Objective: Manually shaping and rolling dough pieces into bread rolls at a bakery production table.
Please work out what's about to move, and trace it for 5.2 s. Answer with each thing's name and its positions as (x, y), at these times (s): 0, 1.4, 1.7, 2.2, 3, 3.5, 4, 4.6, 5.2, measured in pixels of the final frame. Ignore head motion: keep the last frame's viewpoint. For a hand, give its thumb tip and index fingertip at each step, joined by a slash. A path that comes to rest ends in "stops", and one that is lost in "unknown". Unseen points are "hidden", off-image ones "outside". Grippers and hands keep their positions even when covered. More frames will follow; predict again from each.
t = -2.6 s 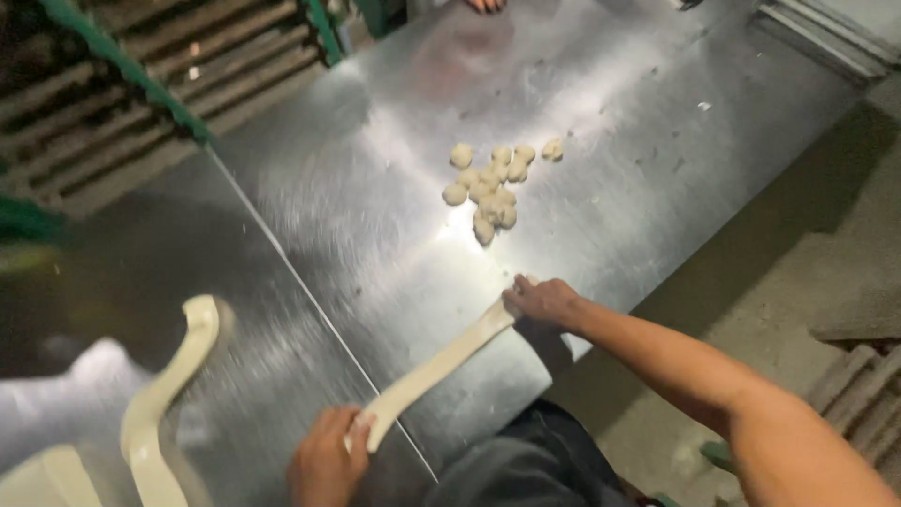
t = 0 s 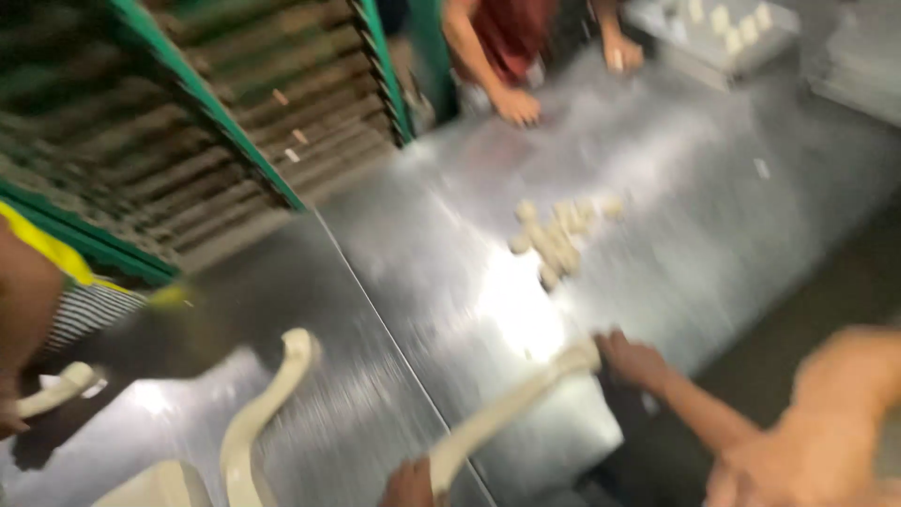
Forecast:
long dough rope: (510, 406) (520, 403) (520, 402) (519, 401) (531, 426) (529, 421) (526, 415) stops
left hand: outside/(424, 474) (442, 500)/(432, 449) (445, 498)/(434, 449) (442, 490)/(434, 443) (454, 494)/(438, 450) (457, 487)/(447, 443) (460, 486)/(451, 442) (464, 498)/(453, 446) (478, 495)/(455, 436)
right hand: (614, 375)/(599, 343) (651, 488)/(669, 432) (658, 492)/(674, 436) (647, 471)/(669, 424) (617, 455)/(630, 441) (625, 456)/(638, 441) (633, 449)/(645, 434) (647, 450)/(654, 434) (619, 378)/(614, 343)

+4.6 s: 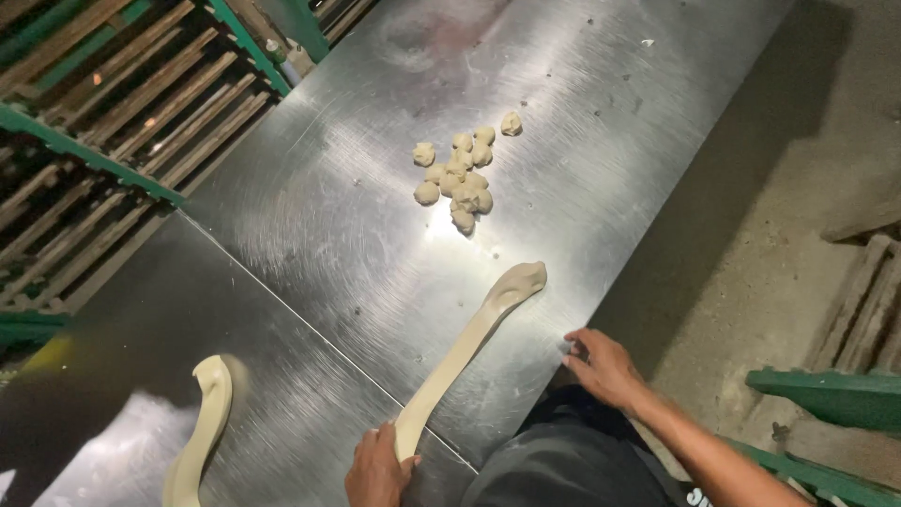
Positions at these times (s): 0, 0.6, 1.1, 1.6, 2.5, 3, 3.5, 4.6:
long dough rope: (459, 355) (453, 355) (471, 341) (483, 313) (488, 318) (477, 308) (457, 329) (464, 329)
left hand: (417, 459)/(392, 416) (428, 453)/(389, 409) (490, 339)/(480, 319) (529, 304)/(484, 288) (445, 409)/(390, 424) (344, 388)/(287, 419) (412, 362)/(380, 360) (500, 109)/(473, 99)
right hand: (567, 351)/(570, 334) (528, 294)/(516, 262) (600, 237)/(578, 232) (607, 217)/(589, 211) (626, 210)/(605, 197) (615, 195)/(601, 187) (529, 184)/(518, 171) (564, 100)/(567, 97)

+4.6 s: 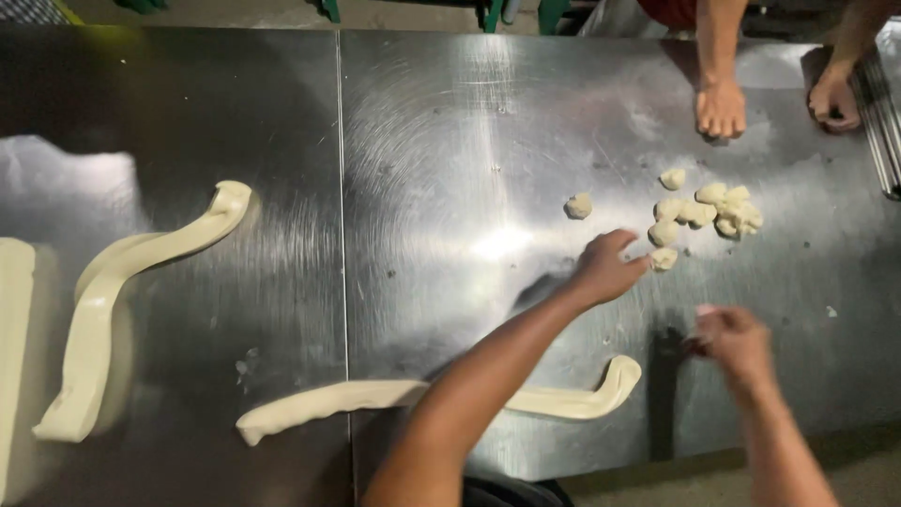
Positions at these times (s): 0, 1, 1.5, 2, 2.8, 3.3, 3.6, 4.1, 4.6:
long dough rope: (436, 396) (326, 439) (342, 430) (346, 428) (345, 406) (335, 409) (341, 423) (347, 414) (332, 413)
small dough piece: hidden hidden (395, 459) hidden hidden (525, 346) stops
left hand: (654, 266)/(639, 231) (404, 497)/(405, 448) (426, 451)/(411, 432) (431, 412)/(423, 400) (409, 355)/(401, 357) (411, 391)/(413, 314) (450, 396)/(451, 389) (436, 363)/(426, 361) (421, 370)/(425, 303)
right hand: (710, 310)/(714, 308) (425, 457)/(434, 435) (453, 393)/(449, 379) (405, 416)/(397, 391) (413, 382)/(418, 408) (457, 379)/(459, 342) (445, 378)/(450, 355) (441, 357)/(447, 384) (456, 379)/(463, 346)

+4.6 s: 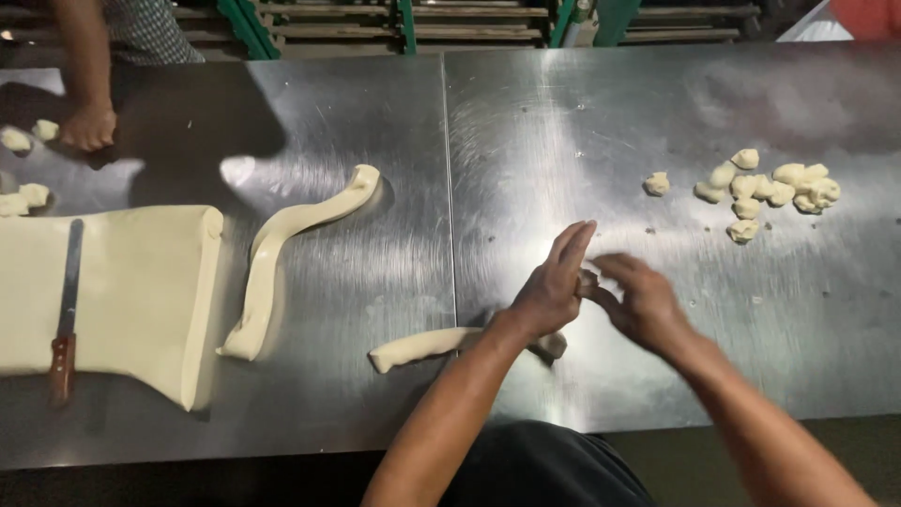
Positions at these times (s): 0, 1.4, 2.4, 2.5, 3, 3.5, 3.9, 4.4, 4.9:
long dough rope: (476, 338) (509, 341) (502, 332) (502, 336) (452, 335) (488, 340) (497, 342) (480, 337) (474, 339)
small dough piece: hidden hidden hidden hidden hidden hidden hidden (625, 343) (690, 210)
left hand: (566, 287)/(576, 224) (544, 260)/(540, 258) (633, 285)/(618, 286) (628, 280)/(618, 281) (554, 254)/(551, 252) (626, 287)/(622, 276) (627, 288)/(622, 289) (579, 259)/(576, 264) (602, 301)/(604, 243)
right hand: (607, 280)/(614, 251) (588, 326)/(595, 338) (617, 247)/(609, 240) (622, 233)/(620, 238) (598, 316)/(605, 338) (641, 258)/(639, 249) (631, 240)/(621, 251) (627, 293)/(623, 317) (627, 288)/(623, 273)

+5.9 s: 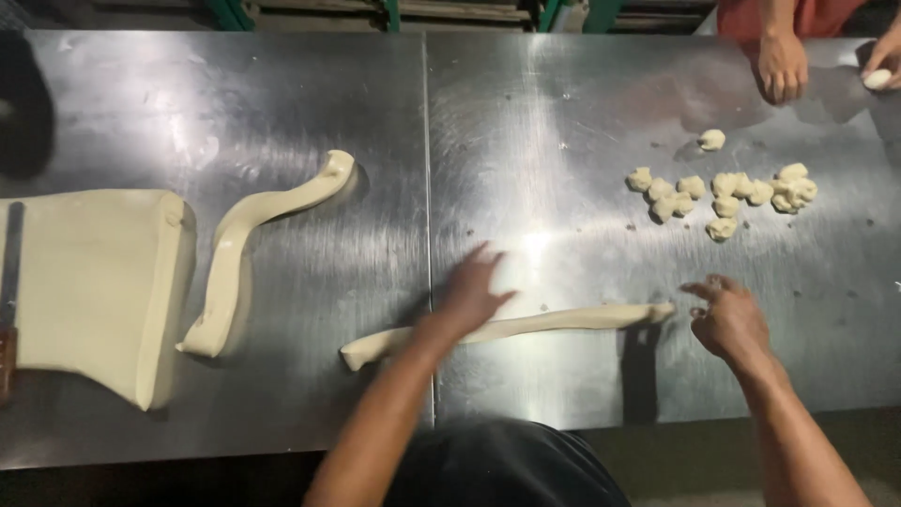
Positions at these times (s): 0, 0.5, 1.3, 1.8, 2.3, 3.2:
long dough rope: (510, 327) (512, 337) (488, 352) (480, 337) (467, 345) (467, 350)
left hand: (525, 313)/(520, 255) (433, 357)/(405, 320) (400, 332)/(356, 291) (399, 376)/(362, 342) (614, 343)/(604, 295) (597, 317)/(579, 317)
right hand: (672, 303)/(668, 291) (584, 342)/(598, 306) (581, 306)/(614, 271) (623, 364)/(636, 331) (606, 322)/(609, 292) (593, 298)/(591, 286)

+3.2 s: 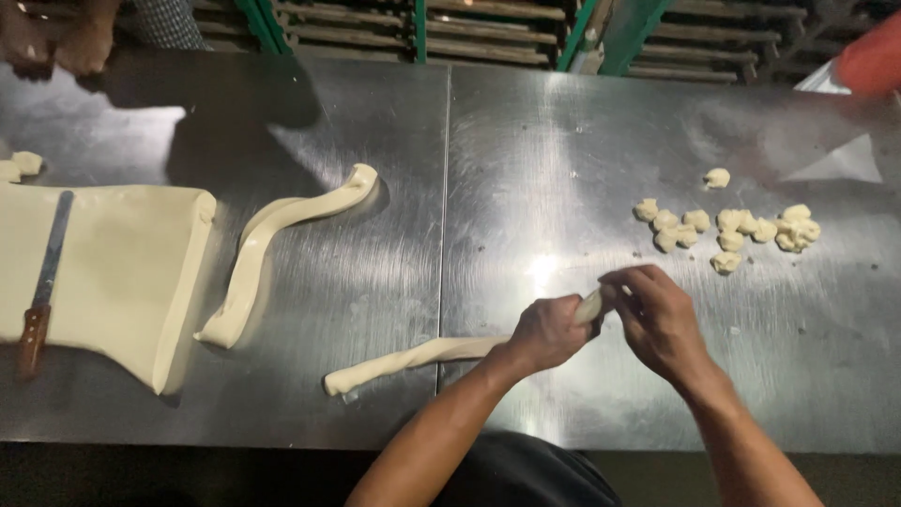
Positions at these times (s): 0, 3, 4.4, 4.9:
long dough rope: (479, 346) (502, 349) stops
right hand: (599, 303)/(597, 293) (706, 488)/(684, 459) outside/(796, 495) (737, 454)/(735, 443)

